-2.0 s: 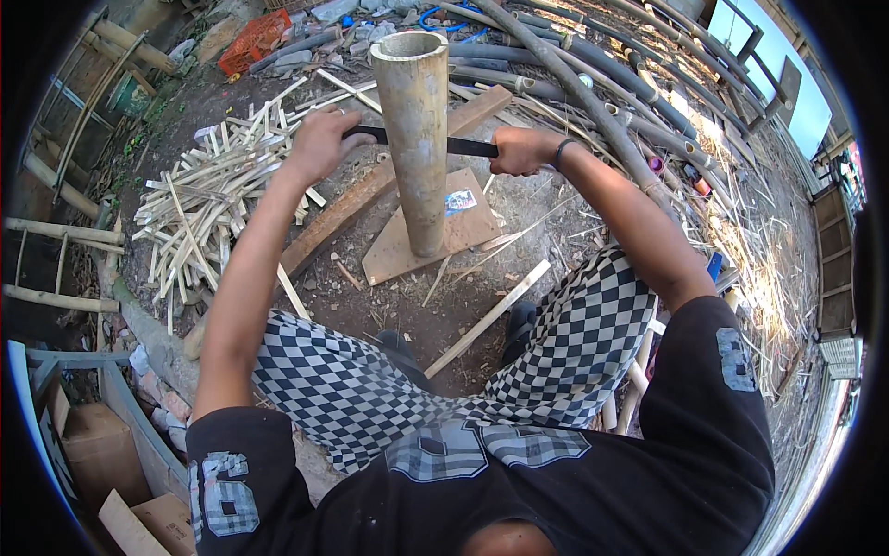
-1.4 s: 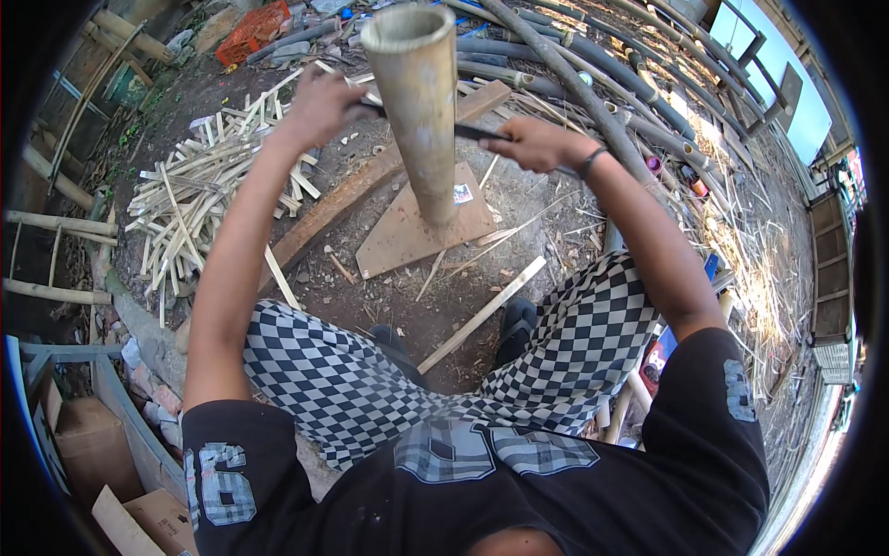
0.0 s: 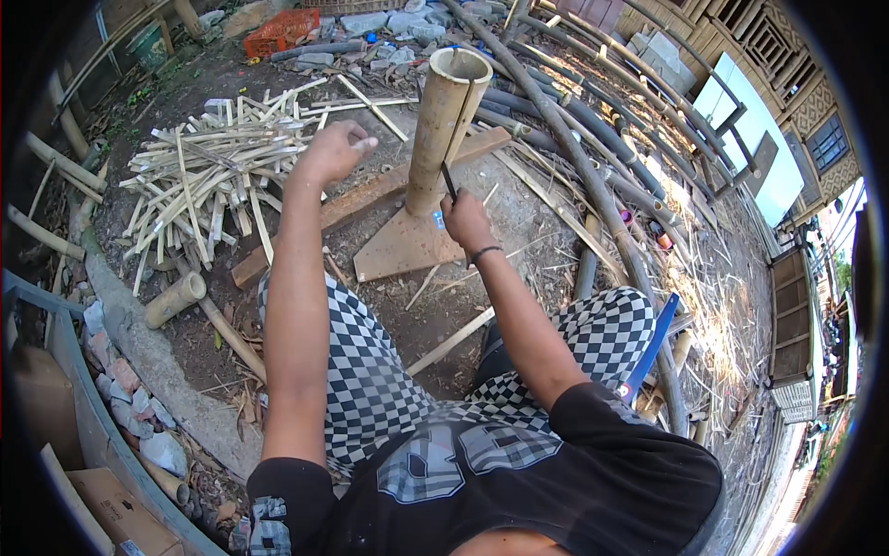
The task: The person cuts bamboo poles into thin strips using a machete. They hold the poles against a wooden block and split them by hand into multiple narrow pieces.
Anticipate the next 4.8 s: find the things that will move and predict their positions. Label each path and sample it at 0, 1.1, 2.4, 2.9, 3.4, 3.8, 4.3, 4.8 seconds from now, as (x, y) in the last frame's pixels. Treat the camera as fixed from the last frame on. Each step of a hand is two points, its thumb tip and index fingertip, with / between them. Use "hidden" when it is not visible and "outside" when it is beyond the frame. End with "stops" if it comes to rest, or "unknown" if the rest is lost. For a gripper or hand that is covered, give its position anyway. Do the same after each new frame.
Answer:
machete with dark blade: (447, 177) (457, 183) (441, 195) (460, 144) (499, 45) (454, 190) outside (445, 246)
thick bamboo section: (439, 136) (450, 131) (434, 147) (469, 86) (441, 43) (448, 141) (438, 151) (430, 159)
left hand: (376, 149)/(362, 142) (401, 187)/(390, 155) (384, 192)/(374, 184) (380, 202)/(371, 191) (374, 196)/(363, 184) (379, 193)/(366, 179) (378, 201)/(366, 187) (379, 198)/(356, 165)
right hand: (450, 196)/(458, 200) (456, 187)/(465, 195) (448, 209)/(457, 219) (467, 168)/(466, 179) (496, 85)/(498, 91) (458, 203)/(462, 211) outside (443, 255)/(450, 264)

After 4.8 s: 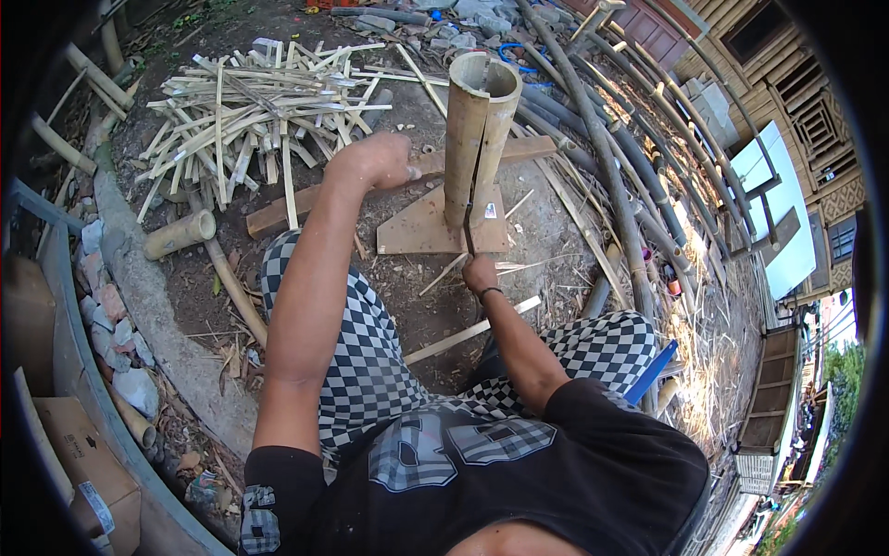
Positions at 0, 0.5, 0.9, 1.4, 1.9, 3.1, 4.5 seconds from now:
machete with dark blade: (468, 234) (463, 220) (458, 220) (457, 223) (503, 184) (561, 112) (547, 63)
thick bamboo section: (472, 143) (460, 164) (448, 155) (449, 154) (493, 148) (482, 157) (478, 151)
left hand: (422, 172)/(405, 132) (489, 123)/(503, 88) (463, 111)/(478, 74) (472, 109)/(491, 70) (503, 109)/(512, 47) (497, 211)/(498, 150) (497, 198)/(490, 144)
right hand: (464, 242)/(469, 253) (464, 237)/(469, 247) (460, 247)/(464, 247) (453, 248)/(458, 253) (479, 216)/(473, 221) (528, 147)/(557, 134) (531, 141)/(554, 126)

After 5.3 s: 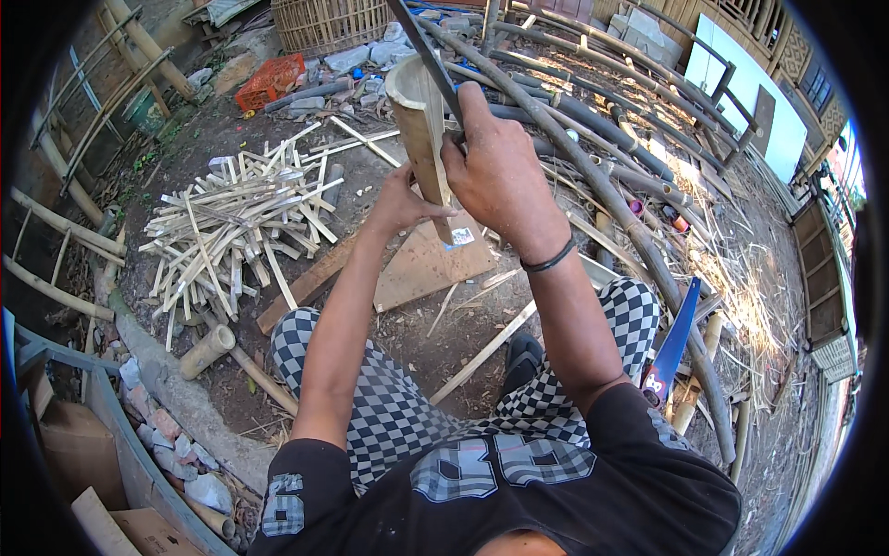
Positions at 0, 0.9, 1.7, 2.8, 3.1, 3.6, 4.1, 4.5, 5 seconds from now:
machete with dark blade: (433, 65) (454, 121) (439, 163) (445, 191) (433, 188) (412, 191) (416, 193) (406, 188) (401, 196)
thick bamboo section: (425, 146) (426, 188) (431, 187) (429, 190) (418, 191) (395, 194) (400, 188) (389, 174) (374, 170)
left hand: (452, 214)/(430, 162) (461, 112)/(447, 103) (436, 93)/(420, 93) (458, 93)/(461, 79) (435, 85)/(431, 72) (392, 95)/(388, 81) (387, 101)/(385, 86) (370, 107)/(373, 92) (359, 102)/(331, 86)
right hand: (452, 141)/(466, 111) (468, 166)/(470, 168) (446, 190)/(453, 174) (450, 220)/(452, 233) (443, 214)/(449, 223) (429, 215)/(436, 224) (422, 215)/(433, 217) (418, 207)/(418, 203) (404, 203)/(413, 201)

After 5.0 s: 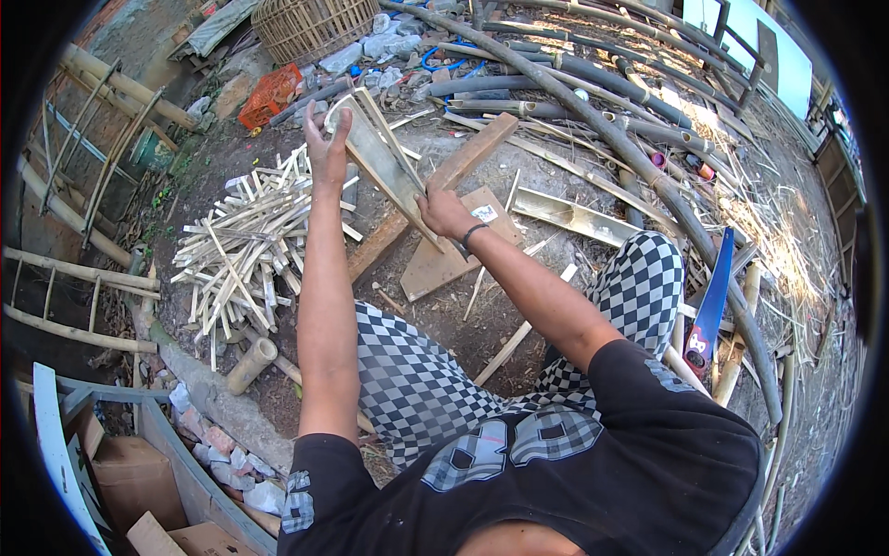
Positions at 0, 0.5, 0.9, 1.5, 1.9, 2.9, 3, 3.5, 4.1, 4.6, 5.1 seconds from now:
machete with dark blade: (417, 186) (434, 198) (449, 183) (451, 182) (495, 173) (471, 243) (481, 239) (451, 112) (427, 90) (431, 90) (434, 92)
thick bamboo section: (382, 167) (405, 174) (433, 164) (430, 182) (442, 182) (402, 181) (407, 178) (415, 181) (436, 188) (439, 189) (439, 181)
thin bamboo strip: (388, 136) (388, 136) (388, 136) (433, 141) (465, 128) (465, 138) (484, 126) (522, 137) stops
left hand: (352, 105)/(324, 94) (398, 142)/(381, 105) (459, 120)/(446, 99) (448, 82)/(423, 82) (458, 85)/(436, 74) (389, 143)/(384, 118) (390, 140)/(388, 118) (410, 135)/(406, 121) (454, 166)/(440, 131) (455, 177)/(438, 124) (462, 181)/(450, 148)
right hand: (421, 192)/(430, 189) (433, 203)/(432, 206) (421, 222)/(429, 228) (455, 206)/(464, 217) (542, 178)/(546, 174) (496, 281)/(504, 278) (495, 274)/(504, 271) (460, 169)/(469, 166) (451, 162)/(460, 147) (455, 163)/(465, 144) (459, 152)/(468, 143)

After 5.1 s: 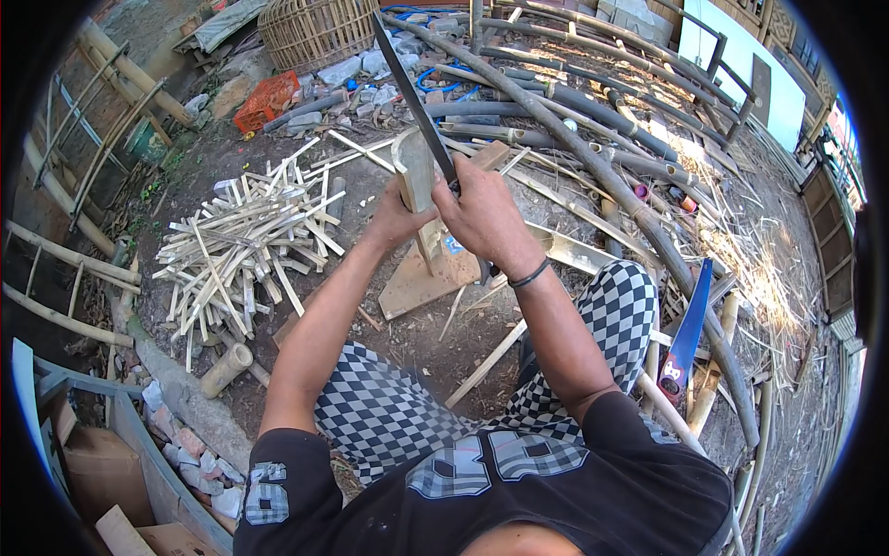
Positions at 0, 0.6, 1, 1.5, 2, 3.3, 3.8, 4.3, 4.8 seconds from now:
machete with dark blade: (422, 115) (400, 106) (405, 113) (411, 74) (444, 127) (441, 198) (445, 207) (435, 200) (423, 204)
thick bamboo section: (421, 203) (411, 201) (415, 194) (397, 142) (430, 192) (419, 186) (425, 177) (412, 183) (406, 186)
left hand: (443, 205)/(433, 171) (447, 223)/(426, 177) (439, 253)/(427, 202) (434, 212)/(415, 166) (433, 126)/(435, 100) (419, 111)/(405, 89) (427, 117)/(423, 102) (405, 115)/(401, 110) (393, 114)/(392, 107)
right hand: (441, 176)/(451, 168) (426, 162)/(438, 156) (419, 149)/(436, 142) (411, 139)/(429, 129) (438, 160)/(442, 170) (434, 214)/(451, 228) (434, 231)/(440, 233) (440, 231)/(445, 230) (419, 236)/(428, 241)

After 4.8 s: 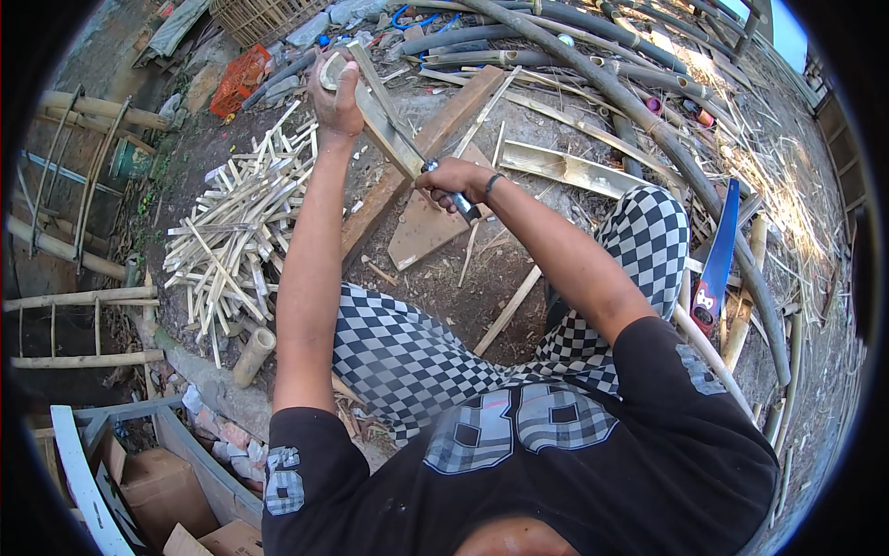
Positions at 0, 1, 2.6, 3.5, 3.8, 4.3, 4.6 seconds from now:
machete with dark blade: (413, 147) (413, 132) (400, 142) (421, 139) (412, 161) (424, 160) (424, 163)
thick bamboo section: (385, 133) (390, 146) (371, 140) (390, 118) (369, 141) (382, 145) (381, 148)
left hand: (352, 61)/(351, 54) (357, 51)/(351, 35) (320, 71)/(318, 60) (301, 98)/(284, 86) (347, 98)/(328, 78) (348, 74)/(361, 81) (343, 78)/(360, 84)
right hand: (414, 182)/(425, 186) (443, 161)/(452, 153) (416, 160)/(422, 146) (432, 152)/(440, 151) (427, 167)/(431, 166) (434, 175)/(449, 175) (442, 192)/(443, 189)

